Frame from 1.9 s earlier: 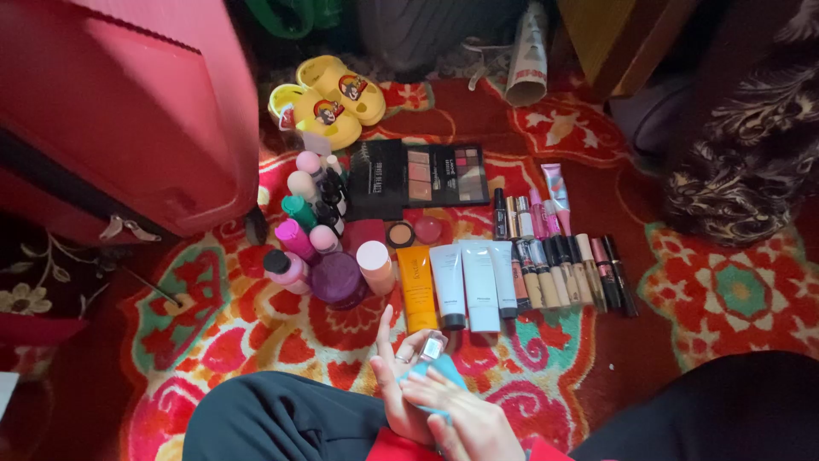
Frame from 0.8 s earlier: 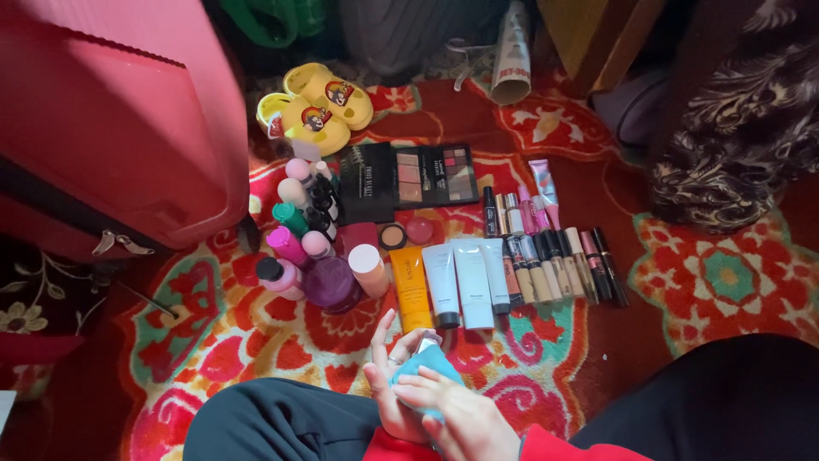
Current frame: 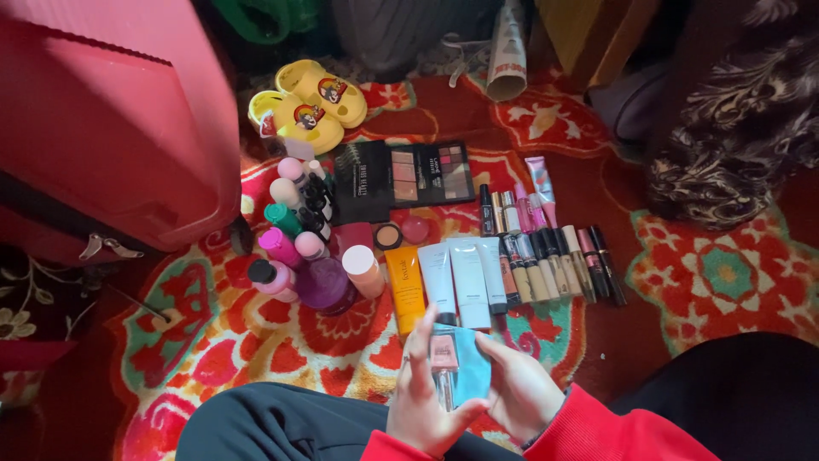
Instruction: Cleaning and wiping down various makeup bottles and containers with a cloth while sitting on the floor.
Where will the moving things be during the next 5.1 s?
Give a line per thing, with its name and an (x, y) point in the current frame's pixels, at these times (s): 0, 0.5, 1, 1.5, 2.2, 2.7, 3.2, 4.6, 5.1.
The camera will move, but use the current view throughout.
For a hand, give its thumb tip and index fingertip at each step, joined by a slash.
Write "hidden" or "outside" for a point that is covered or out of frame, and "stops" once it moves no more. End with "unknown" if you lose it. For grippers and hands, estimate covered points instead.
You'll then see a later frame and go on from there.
light blue cloth: (471, 366) (494, 337) (431, 361) (432, 350) (466, 354) (463, 356) (459, 362) (443, 334) (432, 339)
pink nail polish bottle with silver cap: (444, 362) (455, 349) (426, 334) (418, 329) (438, 337) (433, 336) (430, 340) (429, 352) (429, 351)
left hand: (485, 404)/(428, 315) (492, 400)/(412, 301) (464, 382)/(391, 300) (452, 377)/(396, 299) (478, 378)/(421, 301) (427, 344)/(429, 325) (397, 336)/(427, 309) (447, 350)/(429, 332) (431, 348)/(432, 338)
right hand: (477, 332)/(450, 331) (510, 308)/(477, 301) (458, 375)/(425, 382) (449, 384)/(418, 366) (455, 345)/(441, 338) (450, 355)/(449, 367) (445, 369)/(448, 369) (467, 351)/(441, 321) (454, 367)/(420, 346)

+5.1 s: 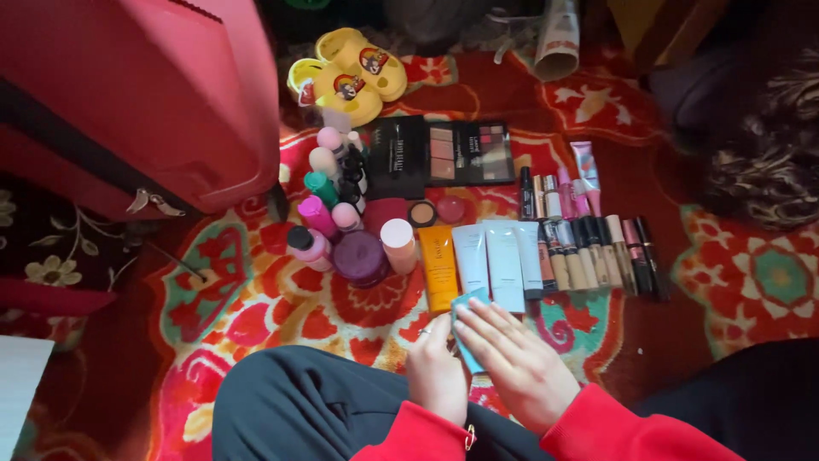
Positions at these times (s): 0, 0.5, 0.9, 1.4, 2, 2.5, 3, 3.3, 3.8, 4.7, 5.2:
light blue cloth: (468, 320) (496, 322) (505, 332) (511, 328) (516, 324) (515, 323) (510, 324) (512, 324) (509, 326) (518, 322) (514, 318)
pink nail polish bottle with silver cap: (458, 333) (459, 332) (472, 320) (489, 318) (484, 323) (498, 327) (487, 318) (491, 319) (485, 316) (503, 323) (496, 312)
left hand: (460, 330)/(461, 320) (486, 331)/(468, 317) (481, 325)/(472, 326) (465, 347)/(494, 295) (489, 345)/(471, 345) (495, 346)/(475, 367) (483, 342)/(468, 340) (478, 339)/(474, 350) (478, 342)/(464, 335) (493, 341)/(514, 367) (485, 338)/(475, 347)
right hand: (489, 350)/(456, 326) (510, 310)/(482, 314) (516, 306)/(486, 300) (534, 307)/(501, 301) (534, 297)/(500, 290) (538, 300)/(504, 293) (533, 304)/(504, 296) (534, 302)/(504, 296) (529, 303)/(499, 293) (534, 294)/(494, 299) (538, 296)/(505, 287)

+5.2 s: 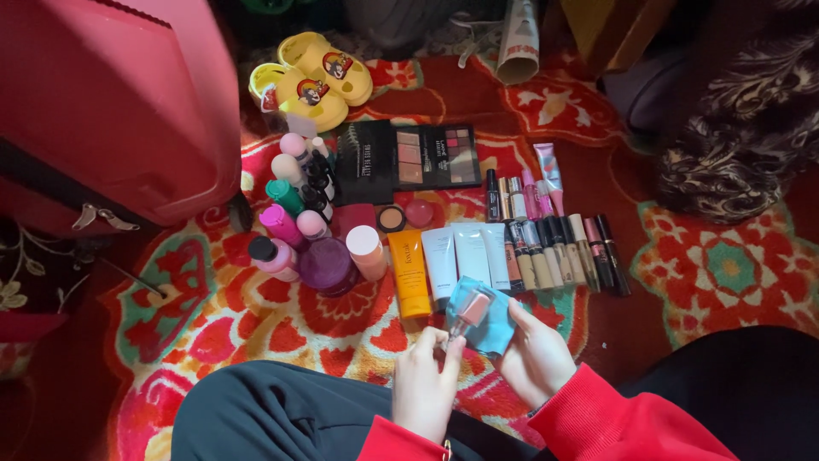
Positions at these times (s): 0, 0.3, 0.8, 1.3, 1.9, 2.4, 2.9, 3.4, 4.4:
light blue cloth: (488, 320) (486, 321) (483, 316) (488, 319) (480, 318) (483, 318) (482, 317) (484, 320) (472, 312)
left hand: (460, 340)/(451, 350) (456, 351)/(442, 353) (469, 339)/(462, 371) (460, 344)/(444, 348) (472, 343)/(459, 366) (460, 354)/(446, 350) (465, 342)/(465, 373) (459, 340)/(445, 351) (464, 346)/(448, 356)

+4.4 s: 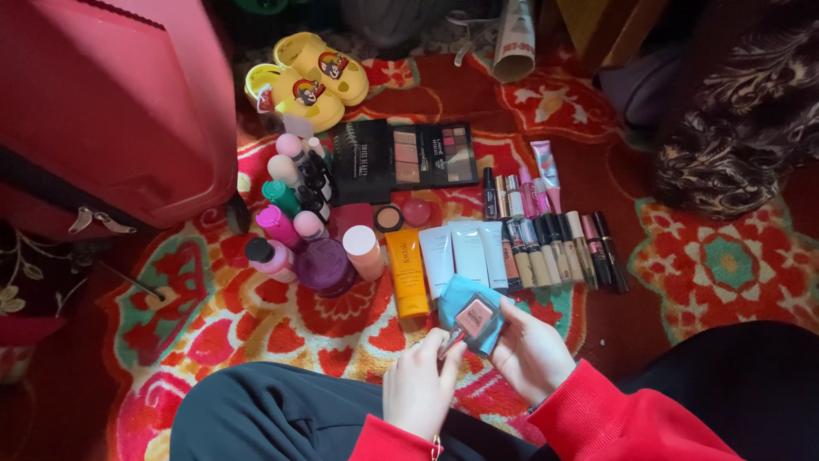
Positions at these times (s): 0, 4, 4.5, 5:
light blue cloth: (470, 311) hidden hidden (462, 272)
pink nail polish bottle with silver cap: (470, 321) (320, 122) stops
teal nail polish bottle with pale cap: (319, 150) hidden (319, 130) (414, 223)
left hand: (463, 345)/(447, 356) (315, 120)/(294, 109) (297, 141)/(304, 137) (369, 238)/(365, 229)

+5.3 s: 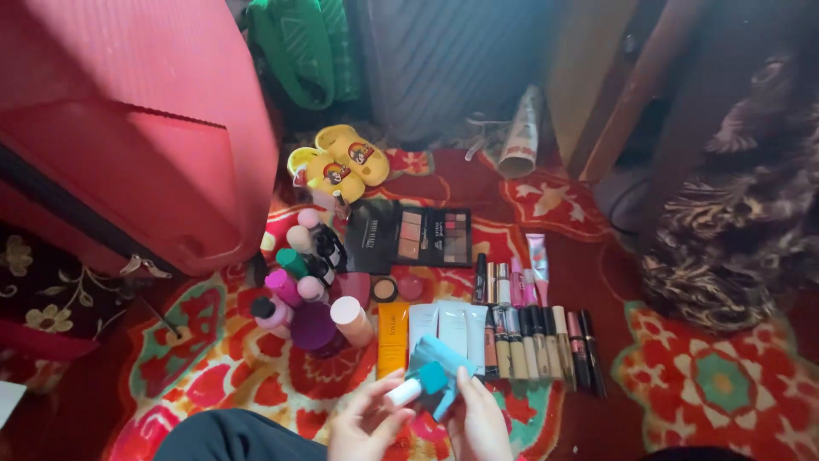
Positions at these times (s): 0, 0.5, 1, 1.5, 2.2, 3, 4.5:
light blue cloth: (444, 369) (404, 385) (390, 387) (438, 386) (405, 380) (432, 381) (385, 392)
teal nail polish bottle with pale cap: (421, 384) (391, 398) (388, 403) (401, 391) (395, 403) (398, 400) (375, 421)
left hand: (409, 411)/(400, 384) (404, 408)/(394, 380) (408, 407)/(400, 407) (404, 403)/(398, 370) (409, 415)/(393, 384) (402, 420)/(392, 381) (397, 422)/(390, 407)
right hand: (464, 366)/(441, 370) (404, 422)/(404, 380) (398, 427)/(387, 392) (445, 393)/(433, 411) (417, 408)/(406, 370) (435, 391)/(423, 403) (392, 436)/(372, 406)

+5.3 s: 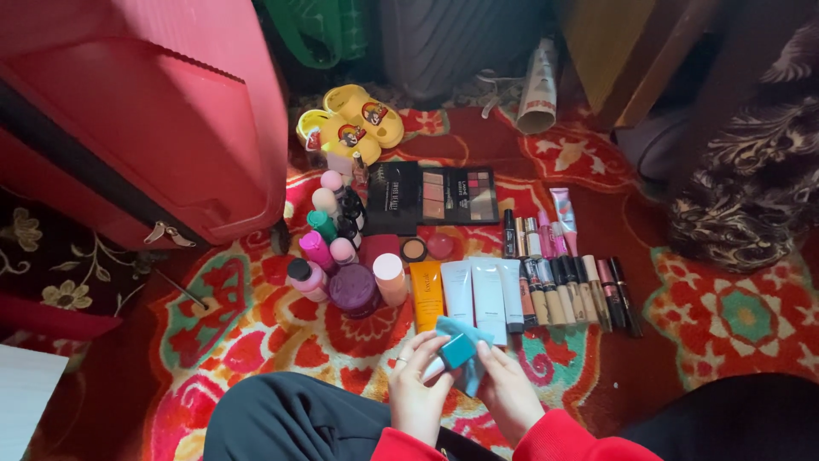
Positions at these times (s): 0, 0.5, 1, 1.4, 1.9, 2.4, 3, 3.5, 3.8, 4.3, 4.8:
light blue cloth: (467, 348) (463, 324) (439, 342) (468, 344) (475, 342) (465, 344) (478, 341) (477, 344) (477, 344) (474, 343) (468, 347)
teal nail polish bottle with pale cap: (450, 356) (432, 355) (421, 365) (436, 350) (455, 346) (440, 348) (445, 338) (452, 342) (455, 346) (457, 355) (439, 351)
left hand: (452, 372)/(448, 341) (446, 366)/(410, 318) (448, 363)/(392, 318) (444, 357)/(438, 339) (470, 372)/(460, 356) (466, 365)/(438, 358) (447, 351)/(448, 329) (446, 350)/(443, 334) (461, 360)/(450, 350) (456, 378)/(462, 372) (462, 357)/(446, 359)
right hand: (480, 340)/(454, 337) (471, 361)/(459, 323) (449, 381)/(432, 347) (485, 339)/(461, 348) (487, 340)/(483, 371) (474, 349)/(458, 358) (492, 338)/(471, 328) (483, 343)/(464, 341) (481, 343)/(461, 336) (479, 345)/(462, 341) (476, 347)/(463, 362)

